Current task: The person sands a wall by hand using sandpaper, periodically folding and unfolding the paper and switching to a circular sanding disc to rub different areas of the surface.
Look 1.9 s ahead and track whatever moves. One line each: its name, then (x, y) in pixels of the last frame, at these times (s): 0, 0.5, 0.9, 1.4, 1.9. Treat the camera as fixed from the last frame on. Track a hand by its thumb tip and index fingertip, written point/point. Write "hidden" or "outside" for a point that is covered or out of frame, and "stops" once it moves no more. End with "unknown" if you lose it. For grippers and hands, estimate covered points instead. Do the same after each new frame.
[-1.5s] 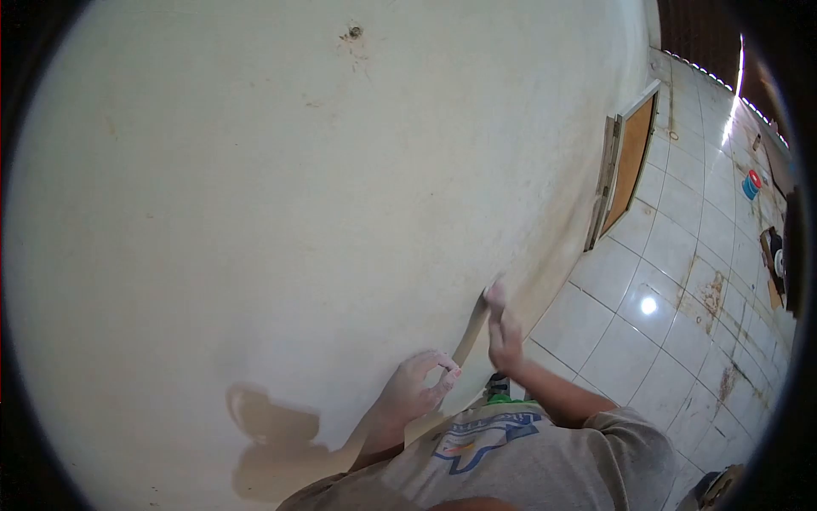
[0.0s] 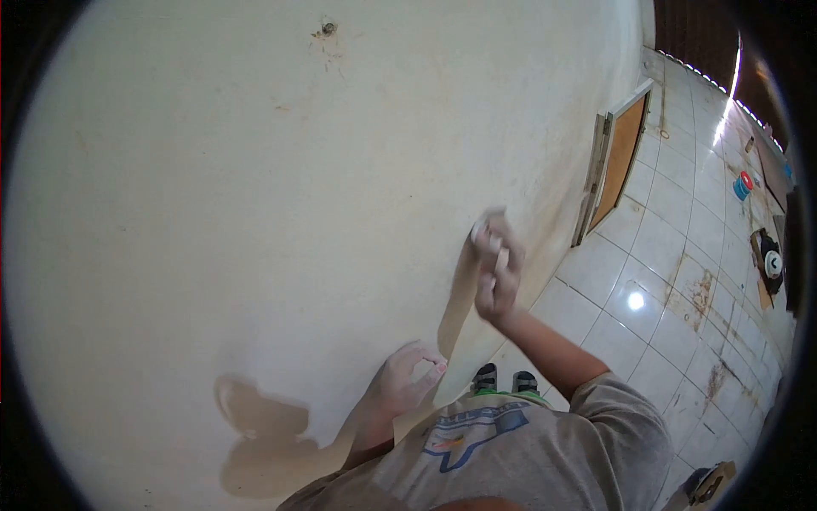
folded gray sandpaper: (489, 230) (530, 202) (492, 279) (530, 206) (515, 286)
right hand: (493, 266)/(492, 238) (533, 194)/(528, 194) (493, 273)/(488, 266) (529, 204)/(530, 199) (512, 281)/(514, 272)

